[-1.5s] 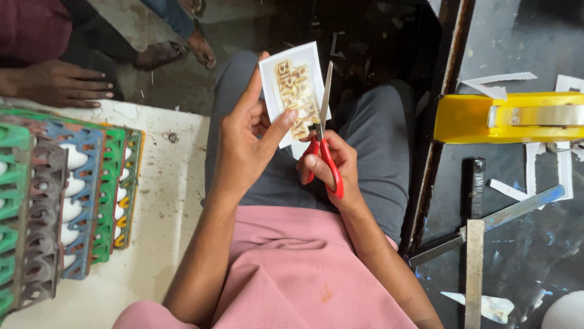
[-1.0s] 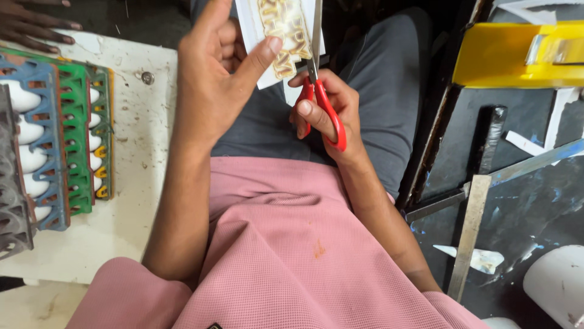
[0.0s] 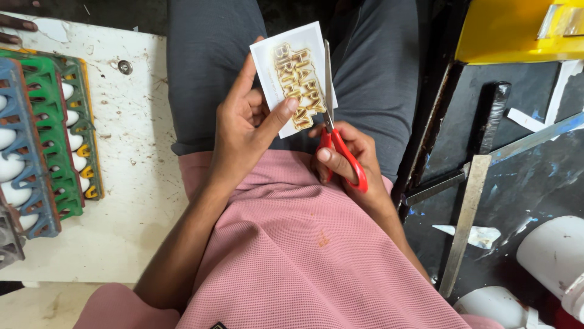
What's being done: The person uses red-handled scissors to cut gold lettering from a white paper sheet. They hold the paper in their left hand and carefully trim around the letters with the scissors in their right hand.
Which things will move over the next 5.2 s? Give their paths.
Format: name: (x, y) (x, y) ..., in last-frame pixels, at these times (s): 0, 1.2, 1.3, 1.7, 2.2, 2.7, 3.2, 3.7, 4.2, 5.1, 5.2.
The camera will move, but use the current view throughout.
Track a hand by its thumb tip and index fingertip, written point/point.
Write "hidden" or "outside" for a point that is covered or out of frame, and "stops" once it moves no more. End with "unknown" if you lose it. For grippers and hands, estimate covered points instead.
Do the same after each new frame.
red-handled scissors: (330, 128) (325, 121) stops
left hand: (292, 103)/(256, 42) (287, 98)/(253, 37) (286, 98)/(251, 36) (283, 97)/(250, 39) (283, 97)/(252, 38) (288, 101)/(258, 40) (289, 99)/(259, 40) (284, 89)/(246, 32) (289, 96)/(257, 37) (288, 100)/(261, 38) (289, 100)/(262, 38)
right hand: (319, 151)/(312, 137) (314, 144)/(309, 128) (313, 145)/(308, 129) (308, 147)/(306, 130) (311, 145)/(306, 129) (312, 144)/(309, 128) (312, 144)/(309, 127) (309, 146)/(307, 127) (321, 143)/(309, 125) (325, 150)/(309, 130) (326, 150)/(310, 130)

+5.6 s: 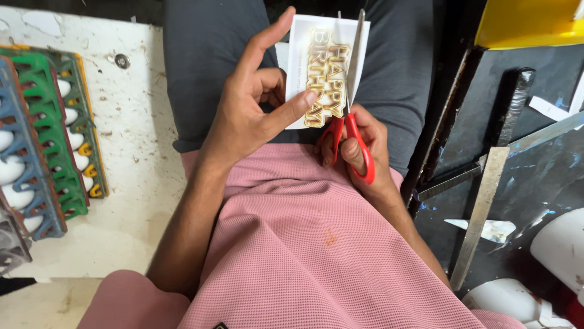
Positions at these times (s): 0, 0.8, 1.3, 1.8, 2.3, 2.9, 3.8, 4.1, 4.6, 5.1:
red-handled scissors: (347, 111) (355, 115) (374, 119) (371, 93) (357, 84) (360, 81) (362, 83) (362, 84) (362, 86) (369, 78)
white paper sheet with gold Happy Birthday lettering: (325, 69) (332, 73) (351, 81) (337, 55) (316, 48) (324, 49) (322, 49) (326, 51) (326, 55) (335, 54)
left hand: (313, 98)/(282, 21) (316, 71)/(298, 7) (333, 76)/(317, 17) (317, 60)/outside (309, 21)/outside (314, 24)/outside (312, 29)/outside (316, 31)/outside (316, 37)/(282, 0) (326, 42)/(290, 10)
right hand: (352, 147)/(326, 121) (361, 148)/(333, 122) (381, 151)/(347, 102) (370, 132)/(340, 66) (358, 115)/(323, 78) (356, 110)/(323, 73) (363, 121)/(324, 83) (370, 119)/(323, 83) (369, 119)/(326, 83) (387, 134)/(321, 82)

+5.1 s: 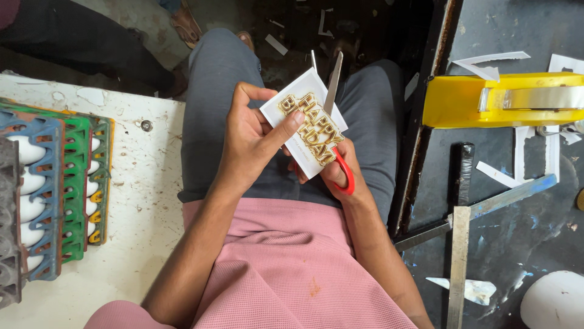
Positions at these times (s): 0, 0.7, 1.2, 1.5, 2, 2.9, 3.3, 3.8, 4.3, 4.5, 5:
red-handled scissors: (328, 137) (317, 137) (308, 138) (307, 139) (306, 142) (307, 139) (318, 136) (316, 135) (307, 141) (307, 140) (314, 139)
white paper sheet with gold Happy Birthday lettering: (304, 122) (290, 116) (281, 113) (282, 112) (281, 115) (282, 115) (293, 116) (292, 115) (282, 119) (283, 120) (288, 125)
left hand: (297, 114)/(275, 96) (281, 103)/(263, 75) (274, 98)/(252, 59) (275, 98)/(252, 57) (275, 101)/(254, 60) (277, 100)/(255, 58) (287, 103)/(267, 62) (286, 104)/(265, 63) (275, 104)/(257, 61) (277, 106)/(260, 64) (282, 112)/(264, 77)
right hand: (340, 171)/(298, 141) (323, 177)/(296, 134) (316, 176)/(302, 119) (316, 174)/(301, 117) (317, 178)/(298, 127) (320, 176)/(301, 124) (327, 173)/(306, 116) (321, 175)/(310, 115) (317, 182)/(304, 122) (320, 181)/(305, 122) (332, 175)/(304, 122)

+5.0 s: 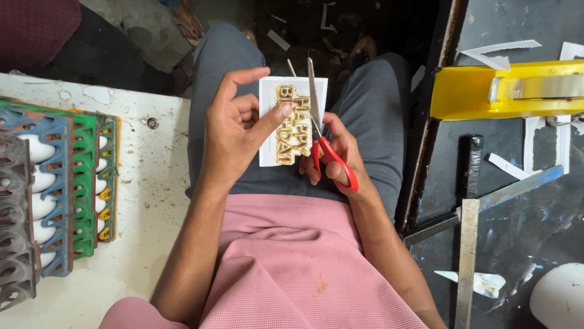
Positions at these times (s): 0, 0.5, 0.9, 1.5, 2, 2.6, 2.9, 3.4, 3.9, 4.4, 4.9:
left hand: (286, 107)/(267, 73) (292, 108)/(269, 79) (290, 111)/(267, 83) (297, 115)/(271, 95) (297, 113)/(271, 94) (279, 99)/(258, 64) (281, 100)/(262, 61) (284, 100)/(268, 61) (281, 102)/(266, 62) (278, 101)/(262, 59) (280, 104)/(266, 63)

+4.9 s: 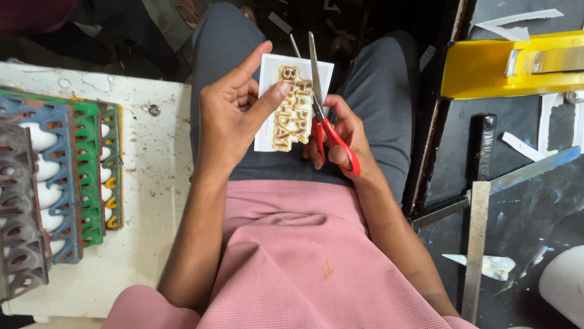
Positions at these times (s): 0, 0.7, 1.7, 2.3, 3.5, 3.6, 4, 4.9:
red-handled scissors: (320, 116) (336, 111) (344, 105) (339, 104) (323, 114) stops
white paper sheet with gold Happy Birthday lettering: (292, 103) (309, 100) (326, 100) (327, 101) (296, 101) (298, 102) (297, 102) (296, 90)
left hand: (285, 86)/(269, 43) (303, 87)/(288, 57) (321, 89)/(304, 63) (321, 93)/(302, 67) (290, 84)/(272, 45) (290, 84)/(272, 45) (289, 85)/(271, 44) (301, 107)/(274, 36)
right hand: (342, 156)/(315, 103) (355, 153)/(318, 98) (364, 147)/(325, 86) (335, 142)/(326, 89) (340, 154)/(316, 96) stops

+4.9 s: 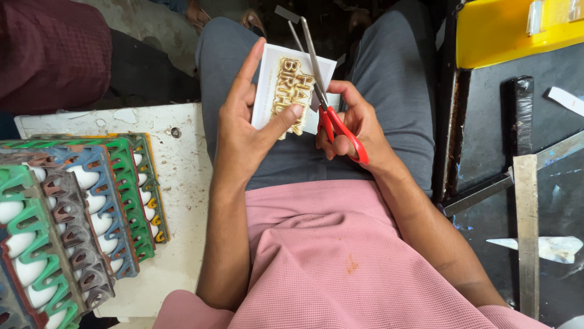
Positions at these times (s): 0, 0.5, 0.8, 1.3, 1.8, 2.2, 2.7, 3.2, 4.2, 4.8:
red-handled scissors: (325, 106) (317, 108) (318, 108) (317, 108) (314, 109) (313, 108) (312, 107) (313, 105) (322, 102) (322, 98)
white paper sheet with gold Happy Birthday lettering: (290, 90) (266, 67) (268, 68) (269, 71) (265, 71) (263, 72) (261, 72) (260, 70) (284, 81) (289, 78)
left hand: (298, 106)/(259, 40) (268, 79)/(251, 60) (282, 79)/(277, 68) (284, 79)/(279, 68) (281, 80)/(273, 71) (279, 80)/(271, 71) (278, 80)/(271, 71) (249, 74)/(228, 46) (275, 85)/(257, 73) (279, 84)/(259, 73)
right hand: (345, 148)/(320, 90) (340, 150)/(317, 92) (343, 148)/(318, 92) (332, 146)/(317, 94) (327, 149)/(316, 94) (326, 150)/(317, 94) (323, 148)/(317, 94) (329, 144)/(317, 95) (336, 140)/(318, 80) (336, 139)/(319, 88)

